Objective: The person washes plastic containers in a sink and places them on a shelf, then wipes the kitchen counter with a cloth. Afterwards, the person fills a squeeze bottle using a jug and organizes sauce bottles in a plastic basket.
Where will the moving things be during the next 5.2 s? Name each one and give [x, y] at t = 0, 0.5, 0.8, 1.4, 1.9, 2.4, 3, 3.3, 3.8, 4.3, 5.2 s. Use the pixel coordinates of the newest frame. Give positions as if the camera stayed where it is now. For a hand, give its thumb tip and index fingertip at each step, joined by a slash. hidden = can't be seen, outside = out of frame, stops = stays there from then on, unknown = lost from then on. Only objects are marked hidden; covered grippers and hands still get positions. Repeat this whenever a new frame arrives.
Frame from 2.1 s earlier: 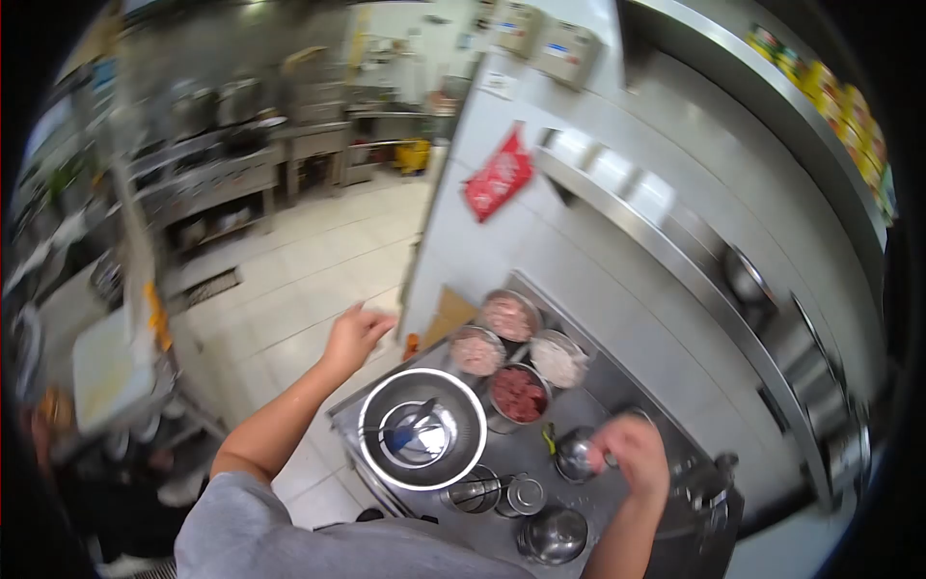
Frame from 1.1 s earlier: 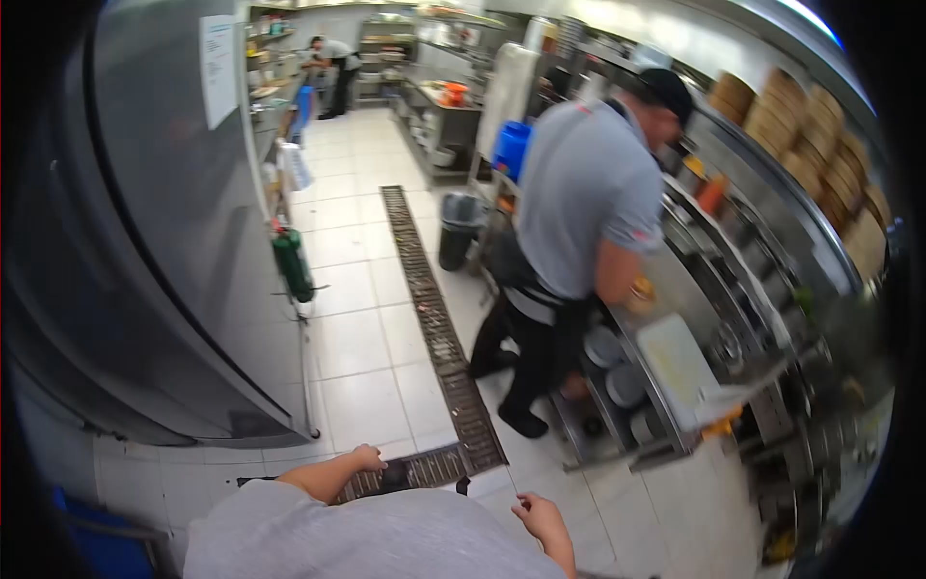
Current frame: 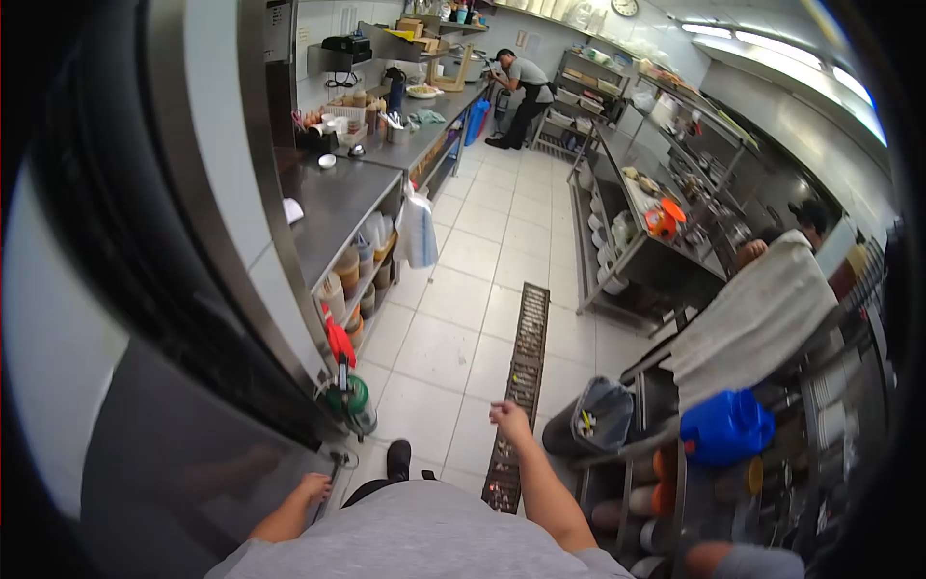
small translucent squeeze bottle: hidden hidden [382, 110] [382, 110] [382, 110] [380, 108] [408, 91] [422, 88] [425, 98] [419, 102] [469, 87]
squeeze bottle nozzle cap: hidden hidden [381, 102] [381, 102] [381, 102] [380, 101] [412, 81] [424, 79] [429, 86] [414, 119] hidden
left hand: [330, 476]/[330, 478] [426, 254]/[426, 259] [418, 216]/[418, 223] [402, 131]/[395, 133] [392, 129]/[389, 130] [389, 102]/[383, 100] [419, 89]/[409, 87] [434, 86]/[428, 87] [432, 101]/[424, 98] [431, 98]/[422, 96] [476, 85]/[469, 82]
right hand: [490, 417]/[491, 413] [523, 393]/[526, 402] [527, 267]/[533, 274] [503, 216]/[505, 221] [457, 125]/[457, 125] [386, 102]/[381, 97] [415, 79]/[415, 78] [428, 77]/[425, 75] [434, 84]/[428, 82] [417, 118]/[416, 115] [501, 122]/[503, 128]

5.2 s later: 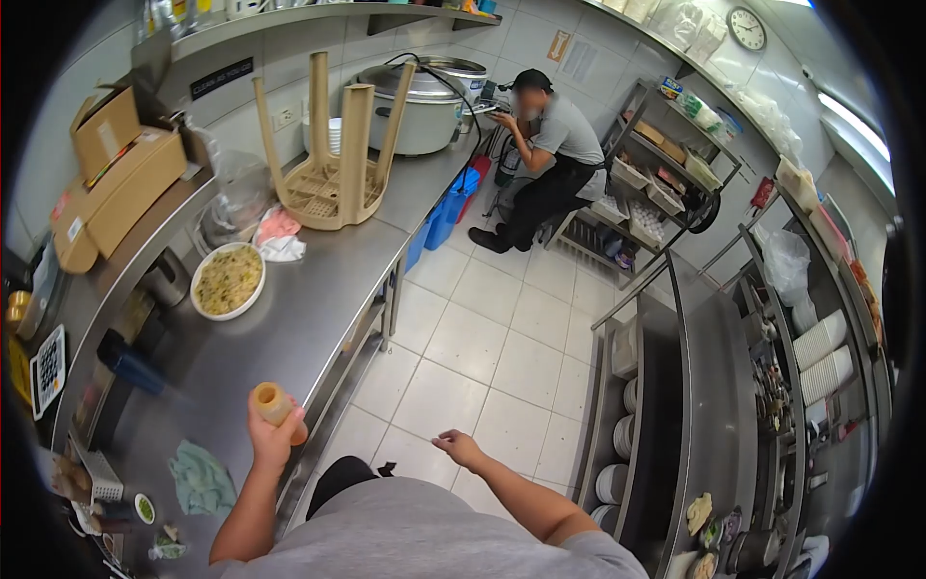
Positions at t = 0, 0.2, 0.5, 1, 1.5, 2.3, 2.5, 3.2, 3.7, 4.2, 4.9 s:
small translucent squeeze bottle: [276, 411] [339, 339] [413, 226] [423, 171] [411, 169] stops
dark sauce bottle with red flip cap: hidden hidden hidden hidden hidden hidden hidden [481, 52] [493, 82] [495, 94] [486, 113]
left hand: [298, 411]/[273, 391] [360, 336]/[343, 316] [428, 223]/[416, 207] [439, 168]/[426, 158] [427, 167]/[410, 157] [411, 187]/[399, 192] [426, 157]/[413, 159] [439, 81]/[427, 79] [481, 73]/[465, 79] [508, 86]/[477, 85] [499, 107]/[483, 101]
right hand: [432, 442]/[442, 440] [431, 386]/[433, 386] [497, 378]/[502, 382] [469, 132]/[466, 130] [439, 15]/[449, 6] outside outside [489, 70]/[481, 49] [506, 95]/[491, 78] [500, 112]/[491, 98] [486, 129]/[476, 119]

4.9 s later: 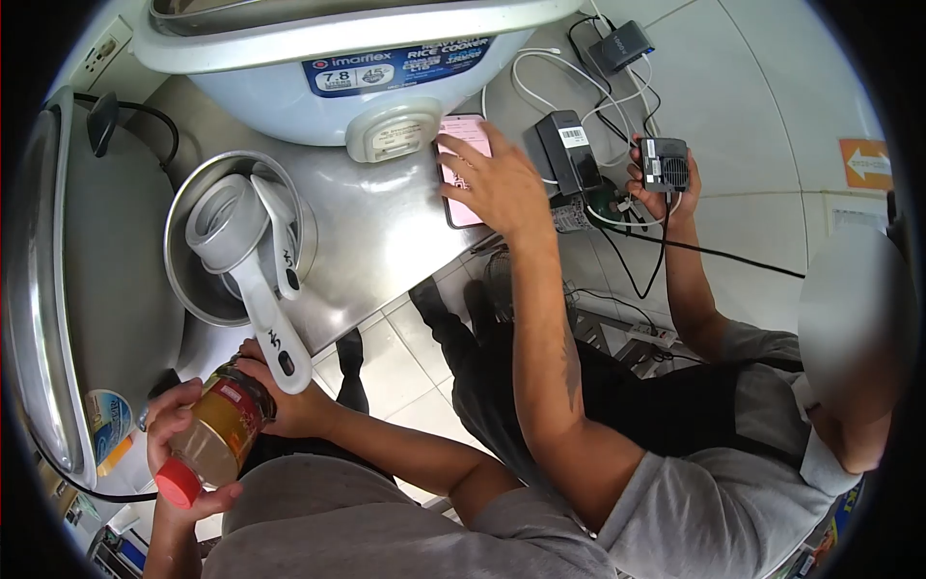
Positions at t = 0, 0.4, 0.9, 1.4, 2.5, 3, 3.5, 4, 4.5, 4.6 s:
dark sauce bottle with red flip cap: [220, 430] [219, 428] [217, 428] [223, 445] [133, 536] [124, 509] stops
left hand: [244, 493]/[186, 413] [242, 494]/[181, 417] [206, 508]/[167, 465] [218, 514]/[181, 480] unknown
right hand: [254, 420]/[239, 358] [253, 422]/[240, 361] [257, 423]/[241, 362] [260, 436]/[248, 372] [161, 561]/[138, 544] [162, 529]/[129, 518] [158, 529]/[121, 513] [155, 535]/[116, 518] stops

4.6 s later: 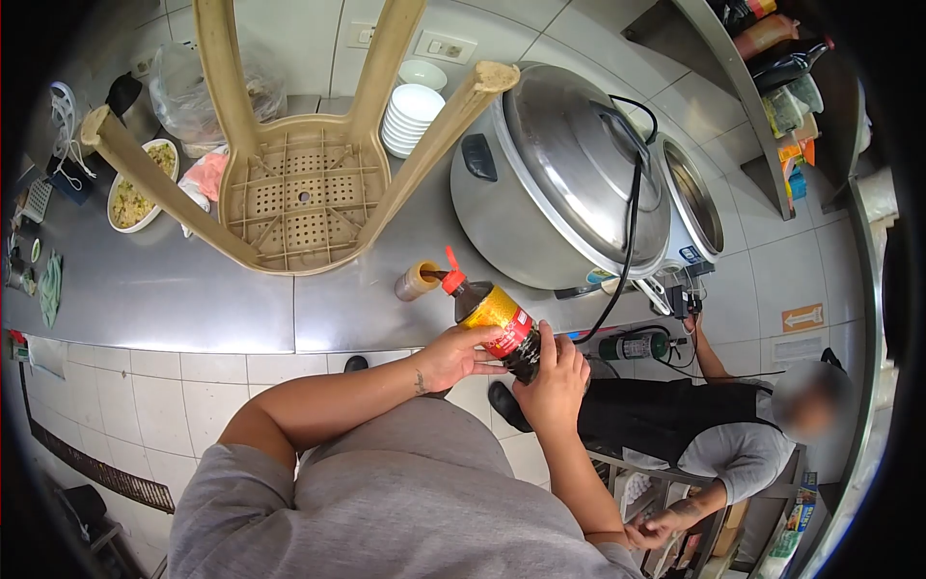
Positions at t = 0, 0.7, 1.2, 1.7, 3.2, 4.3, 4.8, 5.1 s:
dark sauce bottle with red flip cap: [496, 323] [497, 323] [495, 322] [491, 321] [846, 160] hidden hidden hidden
left hand: [498, 328]/[510, 324] [498, 329]/[511, 325] [496, 328]/[508, 324] [493, 328]/[501, 323] [718, 362]/[719, 287] [684, 295]/[664, 245] [656, 288]/[647, 237] [619, 292]/[615, 241]
right hand: [526, 379]/[548, 324] [526, 380]/[548, 325] [524, 378]/[546, 323] [512, 375]/[536, 322] [849, 165]/[859, 167] unknown

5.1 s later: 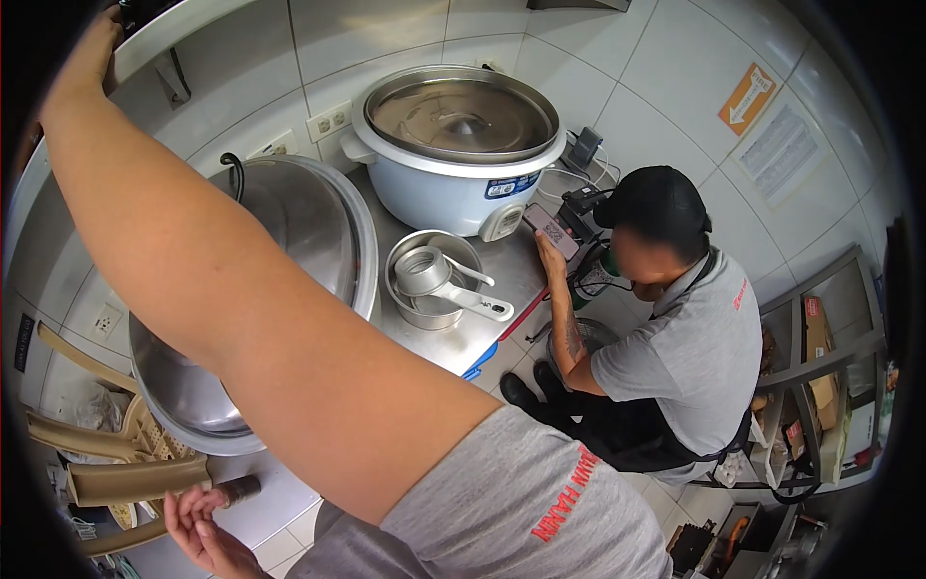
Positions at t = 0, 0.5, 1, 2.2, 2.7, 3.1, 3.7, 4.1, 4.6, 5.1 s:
small translucent squeeze bottle: [237, 491] [237, 491] [237, 491] outside hidden hidden hidden outside outside hidden
green cloth: [134, 572] [134, 572] [134, 572] [134, 572] [134, 572] [137, 575] [194, 573] [300, 454] [224, 540] [156, 576]
left hand: [214, 518]/[170, 490] [247, 541]/[217, 538] [265, 497]/[223, 512] outside unknown

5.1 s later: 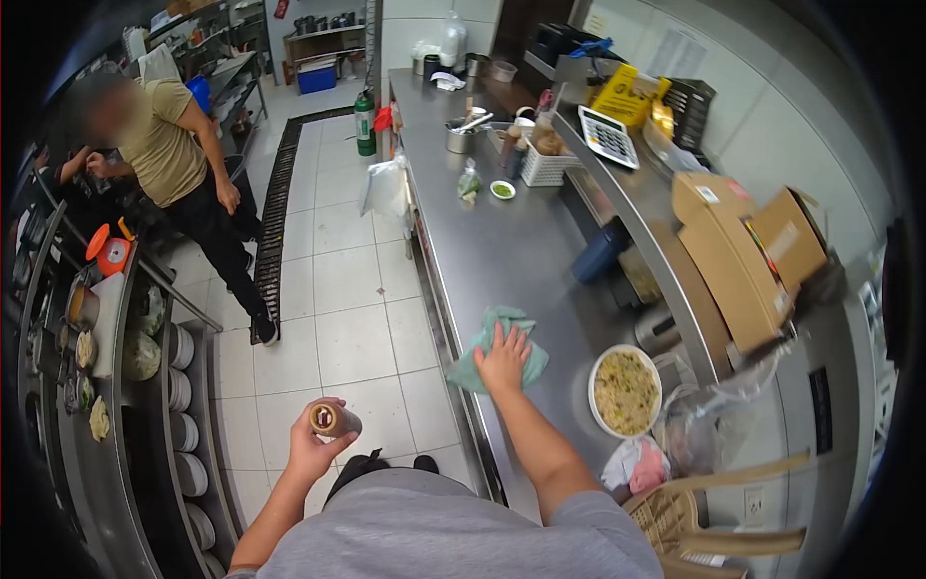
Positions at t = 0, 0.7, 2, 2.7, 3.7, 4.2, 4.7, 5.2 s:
small translucent squeeze bottle: [333, 420] [311, 195] [459, 137] [466, 140] [466, 143] [472, 147] [516, 127] [524, 148]
squeeze bottle nozzle cap: [467, 203] [467, 203] hidden [466, 135] [468, 136] [474, 136] [521, 129] [529, 146]
green cloth: [498, 352] [513, 258] stops
left hand: [357, 438]/[339, 407] [319, 208]/[321, 188] [462, 154]/[477, 149] [463, 158]/[478, 155] [463, 160]/[478, 155] [466, 170]/[482, 162] [451, 146]/[470, 133] [543, 113]/[556, 100]
right hand: [476, 350]/[499, 324] [464, 207]/[479, 189] [460, 129]/[464, 128] [467, 127]/[470, 125] [465, 132]/[472, 131] [467, 134]/[476, 136] [509, 129]/[525, 126] [518, 156]/[539, 156]

